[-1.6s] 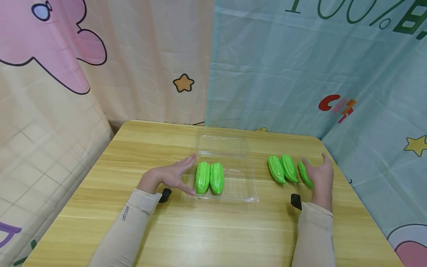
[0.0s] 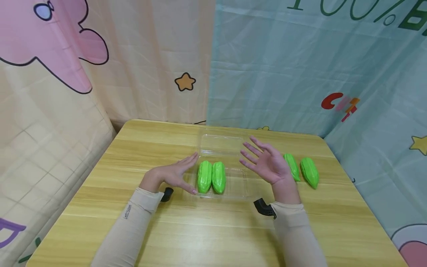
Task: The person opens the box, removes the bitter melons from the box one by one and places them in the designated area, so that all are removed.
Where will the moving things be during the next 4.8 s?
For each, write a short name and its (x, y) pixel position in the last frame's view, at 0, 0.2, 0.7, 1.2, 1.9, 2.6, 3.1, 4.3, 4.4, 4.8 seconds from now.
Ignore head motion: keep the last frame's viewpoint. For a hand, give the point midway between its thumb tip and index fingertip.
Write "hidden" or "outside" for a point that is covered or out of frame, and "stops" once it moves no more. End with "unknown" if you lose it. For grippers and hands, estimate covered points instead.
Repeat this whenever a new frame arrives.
green toy bitter melon: (219, 177) (219, 177) (219, 177) (219, 177) (218, 175) (224, 166) (240, 155) (265, 159) stops
right hand: (253, 140) (239, 148) (225, 163) (221, 171) (216, 172) (223, 164) (239, 154) (265, 157) stops

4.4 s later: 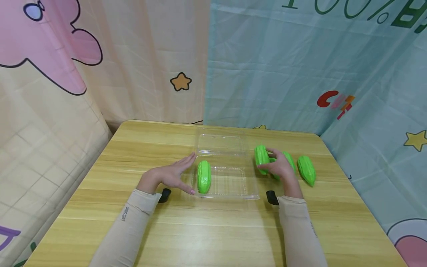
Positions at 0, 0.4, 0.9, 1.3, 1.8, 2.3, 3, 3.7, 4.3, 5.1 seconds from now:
green toy bitter melon: (276, 170) (276, 166) (276, 161) (276, 158) hidden hidden (280, 166) stops
right hand: (262, 157) (264, 158) (263, 160) (262, 164) (266, 155) (264, 145) (237, 151) (217, 164) (208, 172) (205, 176)

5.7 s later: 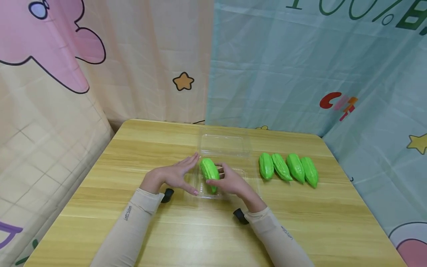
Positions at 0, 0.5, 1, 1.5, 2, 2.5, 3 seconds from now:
green toy bitter melon: (210, 175) (228, 158) (250, 146) (284, 141) (309, 149) (325, 162) (323, 170)
right hand: (209, 173) (227, 158) (251, 148) (287, 143) (313, 150) (330, 165) (329, 173)

